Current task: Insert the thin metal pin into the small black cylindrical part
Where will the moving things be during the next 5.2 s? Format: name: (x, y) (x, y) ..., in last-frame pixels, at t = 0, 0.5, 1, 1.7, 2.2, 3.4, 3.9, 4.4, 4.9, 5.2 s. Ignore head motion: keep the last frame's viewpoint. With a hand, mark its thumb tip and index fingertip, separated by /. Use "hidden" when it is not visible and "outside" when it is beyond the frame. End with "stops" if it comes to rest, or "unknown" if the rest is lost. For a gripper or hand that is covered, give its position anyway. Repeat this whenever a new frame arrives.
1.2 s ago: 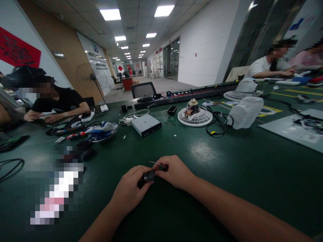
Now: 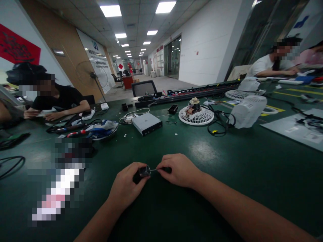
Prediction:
thin metal pin tool with black handle: (162, 169) (162, 169) (165, 158) (162, 171) (162, 166) (161, 167) (161, 169) (162, 168) (157, 168) (158, 166)
right hand: (160, 172)/(156, 172) (160, 173)/(158, 173) (161, 164)/(163, 164) (158, 175)/(151, 173) (159, 167)/(157, 168) (155, 171)/(153, 167) (160, 172)/(157, 172) (162, 171)/(161, 172) (155, 173)/(151, 165) (158, 171)/(155, 168)

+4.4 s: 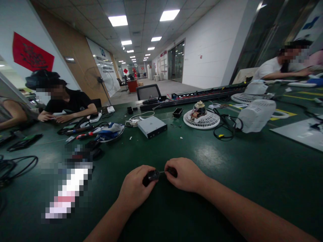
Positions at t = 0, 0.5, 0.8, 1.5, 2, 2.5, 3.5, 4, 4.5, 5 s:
small black cylindrical part: (151, 176) (150, 175) (150, 176) (152, 181) (153, 179) (154, 179) (147, 172) (152, 177) (149, 174) (150, 174)
left hand: (153, 180)/(156, 172) (152, 179)/(155, 170) (152, 179)/(155, 169) (156, 186)/(158, 178) (155, 185)/(150, 185) (155, 185)/(150, 186) (145, 177)/(143, 179) (149, 181)/(148, 182) (147, 179)/(147, 179) (150, 180)/(147, 180)
right hand: (168, 174)/(167, 175) (161, 176)/(157, 168) (164, 174)/(161, 171) (160, 180)/(160, 176) (160, 176)/(159, 174) (160, 180)/(160, 176) (163, 172)/(160, 171) (163, 178)/(159, 177) (164, 172)/(164, 171) (161, 171)/(160, 171)

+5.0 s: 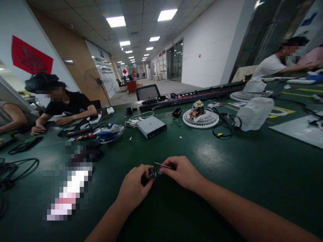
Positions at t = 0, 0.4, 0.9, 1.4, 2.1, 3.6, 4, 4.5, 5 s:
small black cylindrical part: (150, 174) (154, 180) (153, 176) (149, 174) (151, 175) (152, 178) (153, 178) (151, 177) (154, 180)
thin metal pin tool with black handle: (166, 166) (165, 170) (165, 170) (166, 168) (167, 171) (167, 174) (167, 173) (165, 177) (167, 169)
left hand: (150, 179)/(147, 180) (156, 184)/(150, 188) (155, 181)/(150, 184) (152, 177)/(149, 170) (152, 180)/(150, 177) (154, 182)/(151, 179) (154, 183)/(152, 179) (152, 182)/(150, 177) (158, 187)/(154, 184)
right hand: (161, 171)/(160, 170) (160, 177)/(161, 174) (160, 175)/(160, 172) (166, 170)/(163, 170) (167, 174)/(165, 173) (166, 177)/(163, 177) (169, 176)/(167, 175) (165, 181)/(163, 177) (162, 177)/(161, 175)

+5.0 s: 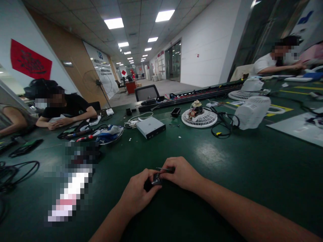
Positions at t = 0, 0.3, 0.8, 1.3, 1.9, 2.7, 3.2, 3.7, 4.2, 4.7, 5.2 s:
small black cylindrical part: (154, 180) (154, 180) (154, 176) (151, 177) (150, 175) (152, 180) (153, 182) (155, 183) (154, 183) (149, 175) (151, 177)
thin metal pin tool with black handle: (167, 169) (166, 172) (164, 169) (166, 174) (169, 163) (163, 173) (165, 171) (165, 175) (165, 172) (168, 166) (165, 172)
left hand: (158, 187)/(153, 185) (158, 187)/(153, 187) (155, 183)/(151, 181) (153, 182)/(149, 181) (151, 179)/(147, 180) (155, 186)/(151, 184) (158, 189)/(151, 187) (157, 190)/(152, 187) (158, 189)/(152, 189) (151, 179)/(146, 177) (153, 182)/(148, 180)
right hand: (161, 177)/(161, 176) (161, 179)/(163, 178) (164, 172)/(162, 171) (166, 176)/(164, 176) (165, 171)/(168, 169) (160, 180)/(157, 178) (161, 179)/(160, 179) (163, 180)/(163, 183) (162, 182)/(163, 178) (168, 169)/(165, 169) (166, 175)/(162, 176)

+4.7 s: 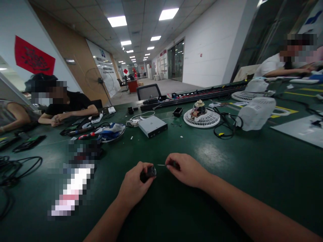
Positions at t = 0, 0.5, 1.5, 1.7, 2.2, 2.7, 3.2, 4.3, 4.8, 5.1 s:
small black cylindrical part: (150, 173) (152, 175) (152, 175) (153, 176) (154, 176) (152, 173) (151, 173) (156, 180) (151, 173) (153, 174)
thin metal pin tool with black handle: (169, 165) (167, 170) (168, 174) (168, 170) (168, 174) (170, 163) (168, 165) (166, 168) (167, 169) (168, 171)
small round dark cap: (164, 178) (164, 178) (164, 178) (164, 178) (164, 178) (164, 178) (160, 171) hidden hidden hidden
left hand: (152, 176)/(147, 174) (154, 179)/(150, 178) (153, 179)/(149, 179) (154, 180)/(150, 180) (154, 180)/(151, 181) (152, 177)/(149, 177) (154, 178)/(148, 178) (160, 186)/(151, 190) (152, 177)/(145, 182) (154, 180)/(147, 182)
right hand: (170, 167)/(167, 167) (167, 173)/(163, 174) (167, 176)/(163, 177) (168, 172)/(164, 173) (168, 177)/(165, 177) (168, 169)/(170, 171) (163, 173)/(161, 170) (162, 177)/(163, 177) (168, 172)/(162, 171) (169, 174)/(162, 174)

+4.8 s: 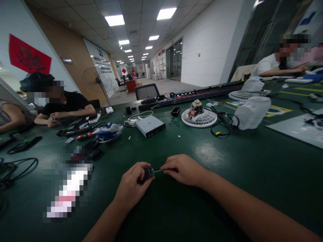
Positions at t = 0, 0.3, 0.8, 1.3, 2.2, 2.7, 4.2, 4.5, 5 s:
small black cylindrical part: (148, 173) (150, 174) (153, 177) (153, 177) (140, 168) (152, 176) (150, 180) (151, 179) (148, 174)
thin metal pin tool with black handle: (165, 169) (165, 171) (167, 170) (167, 171) (160, 165) (165, 165) (162, 176) (163, 176) (166, 168)
left hand: (150, 177)/(142, 182) (152, 180)/(145, 183) (154, 183)/(149, 184) (153, 182)/(149, 184) (143, 170)/(139, 162) (154, 180)/(155, 170) (152, 181)/(156, 175) (154, 181)/(154, 175) (151, 177)/(150, 171)
right hand: (166, 172)/(160, 171) (166, 174)/(159, 174) (166, 173)/(161, 173) (166, 175)/(162, 176) (160, 166)/(158, 164) (161, 169)/(159, 169) (160, 179)/(157, 174) (158, 180)/(156, 174) (163, 170)/(163, 169)

